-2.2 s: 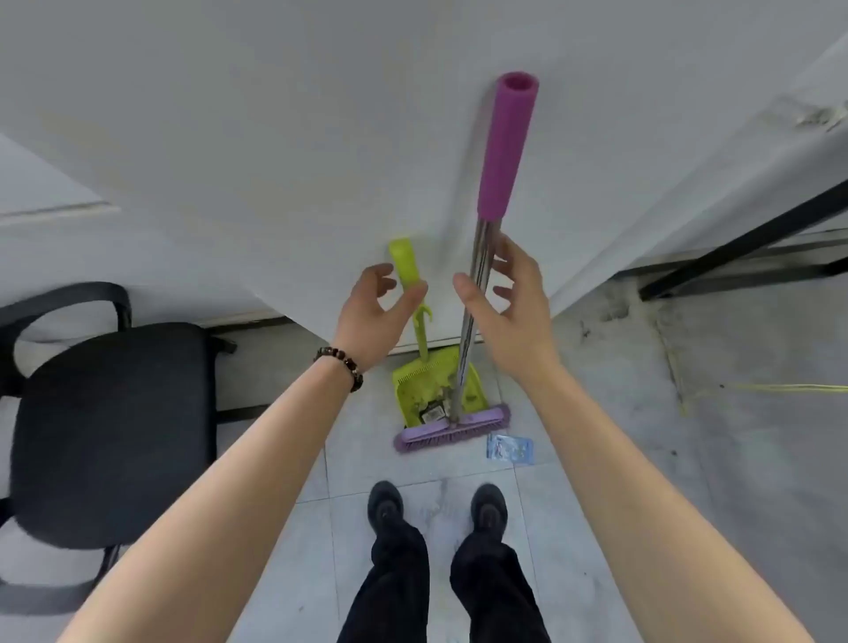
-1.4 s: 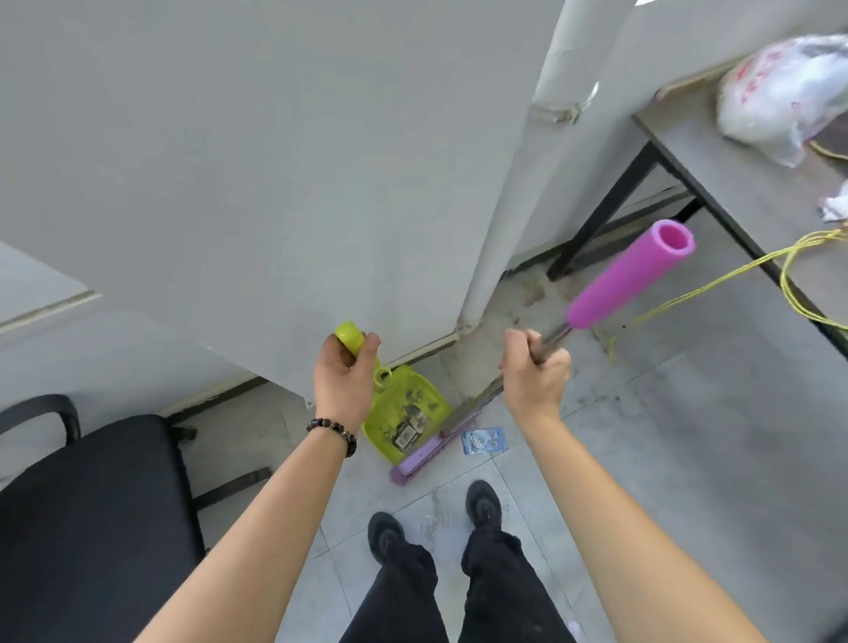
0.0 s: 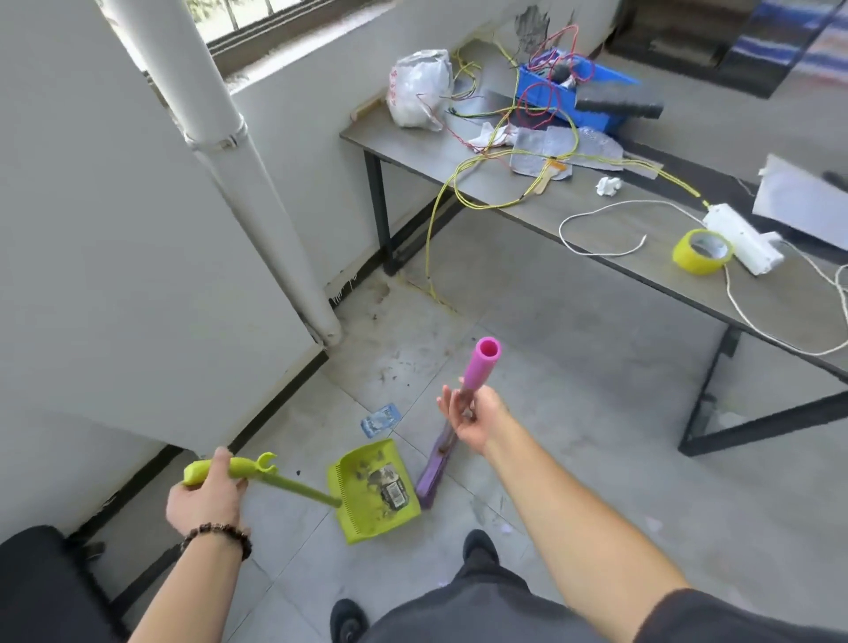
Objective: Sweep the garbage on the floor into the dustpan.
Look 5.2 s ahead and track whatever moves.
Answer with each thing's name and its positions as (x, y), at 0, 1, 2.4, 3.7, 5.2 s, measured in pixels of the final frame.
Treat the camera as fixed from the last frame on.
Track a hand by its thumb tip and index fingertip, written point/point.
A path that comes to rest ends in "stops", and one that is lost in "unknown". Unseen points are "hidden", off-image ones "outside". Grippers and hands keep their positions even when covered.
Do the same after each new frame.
purple broom with metal pole: (453, 422) (389, 442) (295, 603) outside outside
green long-handled dustpan: (358, 493) (299, 502) (218, 524) outside (301, 635)
blue plastic wrapper: (380, 420) (380, 420) (210, 527) outside outside
left hand: (228, 446)/(220, 464) (214, 547)/(212, 552) (146, 531)/(131, 542) (217, 633)/(218, 628) (231, 602)/(228, 603)
right hand: (460, 392)/(458, 392) (396, 489)/(396, 492) outside outside outside

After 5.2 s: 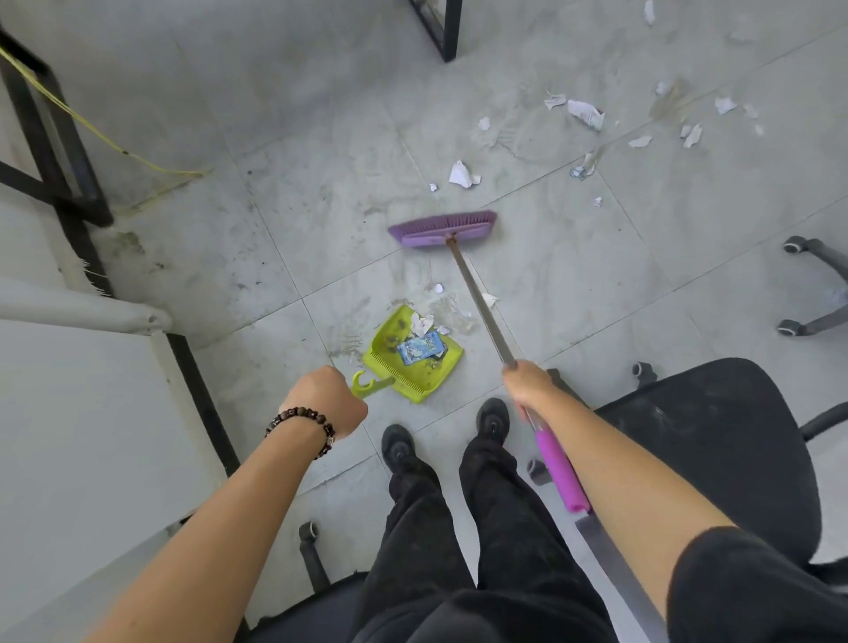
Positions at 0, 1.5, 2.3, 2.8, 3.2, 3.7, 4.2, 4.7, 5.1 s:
purple broom with metal pole: (488, 318) (500, 420) (581, 137) (571, 17) (521, 68) (491, 48) (457, 26) (393, 70) (461, 16)
green long-handled dustpan: (404, 362) (390, 408) (450, 140) (444, 56) (373, 8) (361, 13) (343, 17) (313, 22) (344, 2)
blue plastic wrapper: (420, 349) (401, 413) (465, 139) (458, 54) (383, 13) (369, 20) hidden hidden hidden
crumpled white paper scrap: (460, 174) (460, 174) (460, 174) (460, 174) (436, 5) (400, 12) (361, 21) (332, 27) (353, 13)
left hand: (338, 406)/(338, 408) (338, 408)/(327, 417) (369, 164)/(365, 161) (374, 69)/(367, 75) (333, 9)/outside (306, 16)/outside (282, 3)/outside (251, 26)/(245, 10) outside
right hand: (513, 367)/(509, 383) (523, 437)/(550, 476) (577, 189)/(573, 200) (573, 74)/(570, 70) (532, 105)/(533, 100) unknown

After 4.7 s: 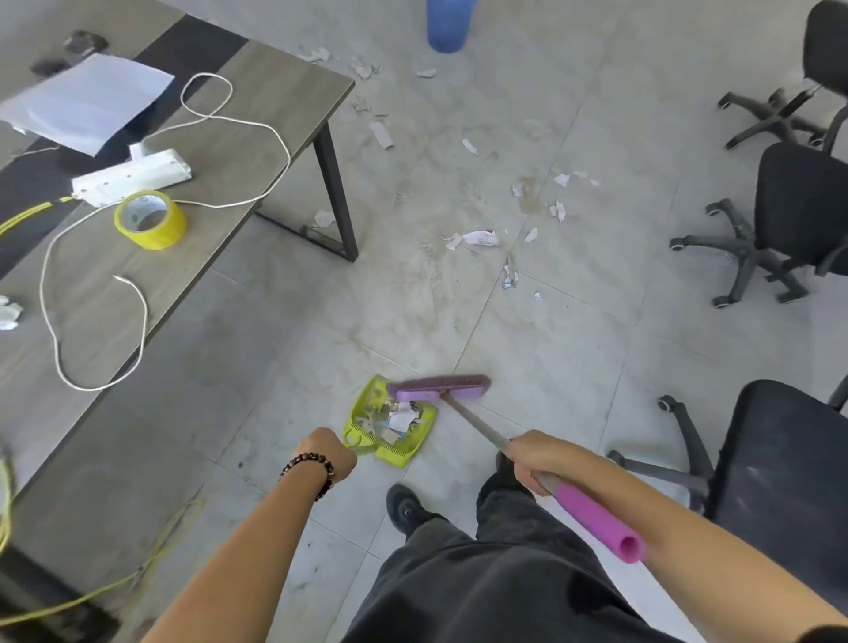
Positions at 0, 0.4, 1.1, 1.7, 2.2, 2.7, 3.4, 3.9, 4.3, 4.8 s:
purple broom with metal pole: (488, 432) (534, 381) (580, 190) (648, 226) (654, 207) (611, 246) (610, 226) (575, 234) (608, 170) (659, 84)
green long-handled dustpan: (384, 424) (409, 400) (498, 224) (519, 192) (547, 198) (538, 207) (525, 207) (516, 209) (531, 158) (583, 90)
crumpled white paper scrap: (401, 418) (422, 404) (511, 223) (530, 195) (558, 203) (549, 213) hidden hidden hidden hidden
long printed paper scrap: (481, 237) (481, 237) (481, 237) (481, 237) (481, 237) (596, 210) (544, 217) (527, 214) (547, 167) (598, 95)
left hand: (334, 463)/(334, 463) (364, 413)/(363, 416) (441, 263)/(438, 261) (473, 205)/(470, 203) (482, 205)/(483, 198) (489, 210)/(492, 203) (489, 210)/(492, 204) (488, 205)/(492, 198) (493, 167)/(490, 154) (535, 104)/(535, 89)
right hand: (515, 499)/(519, 481) (555, 391)/(568, 406) (586, 218)/(591, 231) (674, 252)/(676, 262) (652, 236)/(651, 236) (617, 280)/(610, 284) (617, 255)/(621, 250) (587, 251)/(593, 248) (608, 201)/(610, 201) (654, 105)/(648, 112)

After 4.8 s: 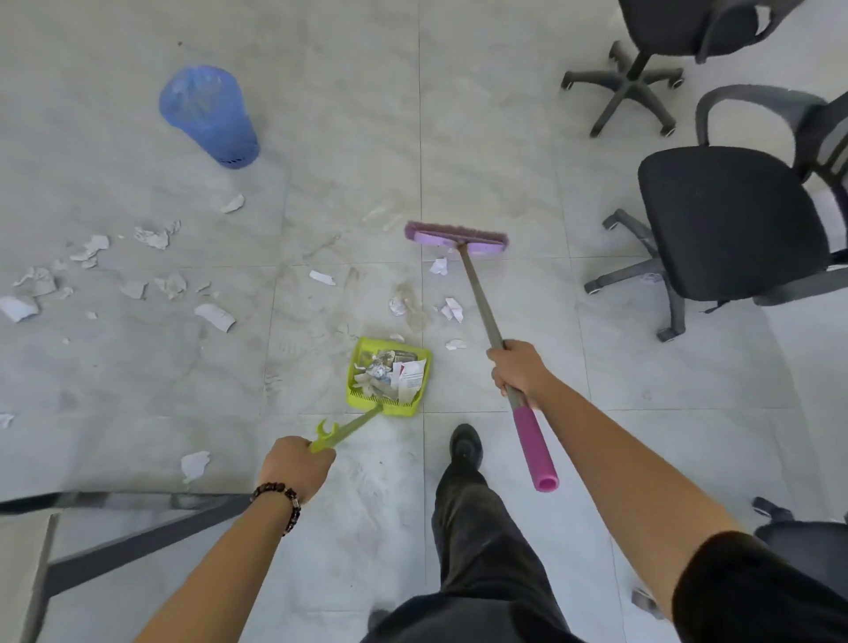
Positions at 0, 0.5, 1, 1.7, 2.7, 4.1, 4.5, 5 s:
purple broom with metal pole: (485, 316) (475, 311) (415, 238) (438, 308) (494, 362) (463, 432) (538, 368) (568, 436)
green long-handled dustpan: (386, 384) (369, 340) (330, 323) (319, 328) (324, 376) (342, 429) (378, 450) (428, 521)
long printed paper scrap: (409, 379) (392, 341) (356, 323) (345, 328) (356, 373) (372, 437) (403, 449) (446, 513)
left hand: (325, 458)/(307, 469) (309, 399)/(297, 404) (300, 389)/(293, 384) (297, 391)/(291, 385) (285, 418)/(273, 413) (281, 445)/(282, 444) (293, 506)/(292, 511) (333, 606)/(336, 612)
right hand: (492, 357)/(489, 362) (496, 360)/(490, 363) (427, 265)/(422, 275) (487, 339)/(496, 364) (554, 405)/(547, 420) (510, 482)/(496, 491) (552, 409)/(555, 417) (582, 503)/(565, 499)

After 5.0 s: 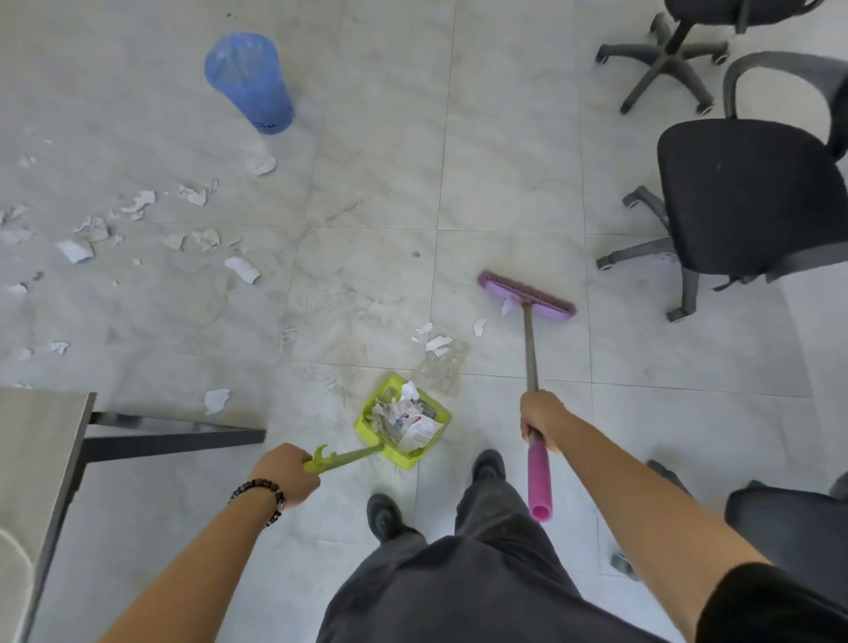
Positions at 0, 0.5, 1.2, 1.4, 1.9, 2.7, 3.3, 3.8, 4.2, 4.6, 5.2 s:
purple broom with metal pole: (531, 365) (436, 484) (412, 391) (400, 423) (413, 455) (296, 366) (223, 208) (130, 232) (109, 277) (143, 244) (123, 118)
green long-handled dustpan: (396, 427) (349, 470) (319, 446) (325, 441) (320, 462) (224, 383) (188, 292) (151, 324) (128, 332) (143, 324) (131, 231)
long printed paper scrap: (419, 432) (373, 478) (338, 453) (343, 447) (343, 468) (250, 379) (206, 276) (162, 305) (136, 314) (150, 306) hidden
flat white paper scrap: (216, 399) (216, 399) (216, 399) (216, 399) (216, 399) (216, 399) (216, 399) (216, 399) (61, 331) hidden hidden
left hand: (304, 479)/(307, 486) (285, 496)/(280, 502) (284, 483)/(280, 486) (292, 466)/(287, 468) (287, 477)/(276, 482) (190, 451)/(181, 450) (175, 374)/(178, 375) (173, 370)/(169, 369) (143, 372)/(136, 374) (147, 373)/(144, 376) (136, 275)/(134, 273)
right hand: (536, 423)/(522, 421) (456, 513)/(460, 523) (431, 430)/(423, 437) (420, 468)/(413, 476) (444, 465)/(448, 475) (323, 394)/(322, 397) (258, 220)/(257, 218) (170, 224)/(173, 229) (136, 261)/(148, 270) (167, 214)/(168, 221) (152, 115)/(143, 100)

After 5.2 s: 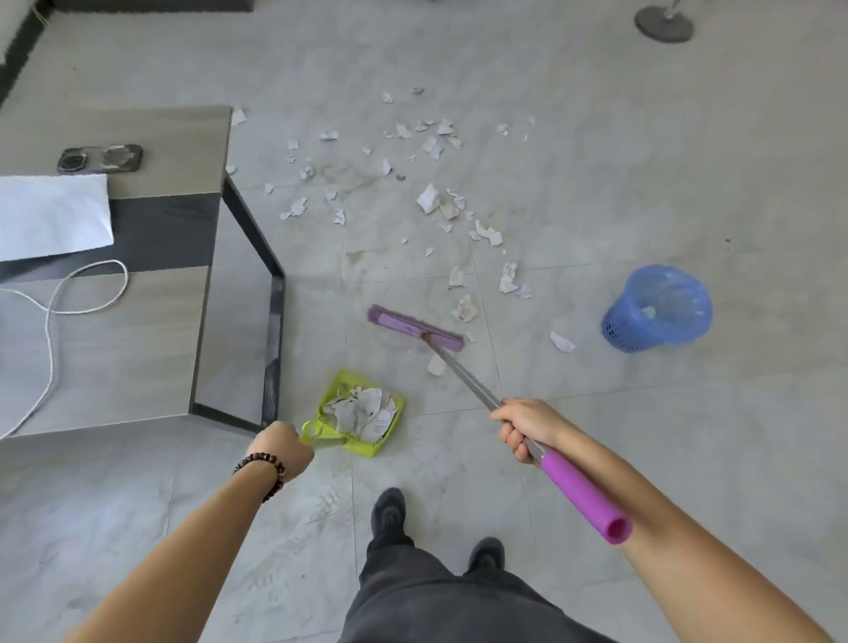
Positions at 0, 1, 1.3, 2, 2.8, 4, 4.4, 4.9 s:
purple broom with metal pole: (477, 388) (500, 381) (518, 404) (474, 402) (582, 377) (611, 235) (600, 194) (603, 247)
green long-handled dustpan: (355, 416) (421, 356) (423, 363) (412, 370) (490, 333) (523, 254) (501, 228) (513, 226)
rectangular white paper strip: (437, 363) (450, 326) (451, 356) (435, 358) (516, 328) (543, 250) (520, 223) (530, 219)
small curved white paper scrap: (562, 342) (562, 342) (562, 342) (562, 342) (562, 342) (527, 313) (521, 301) (521, 301)
left hand: (295, 454)/(292, 459) (374, 372)/(374, 369) (375, 369)/(374, 370) (375, 375)/(372, 378) (435, 340)/(437, 336) (484, 256)/(487, 256) (463, 246)/(465, 244) (466, 236)/(467, 236)
right hand: (494, 417)/(504, 414) (511, 424)/(503, 423) (539, 437)/(536, 430) (478, 445)/(471, 441) (580, 422)/(589, 417) (629, 258)/(644, 250) (602, 222)/(606, 217) (631, 284)/(619, 278)

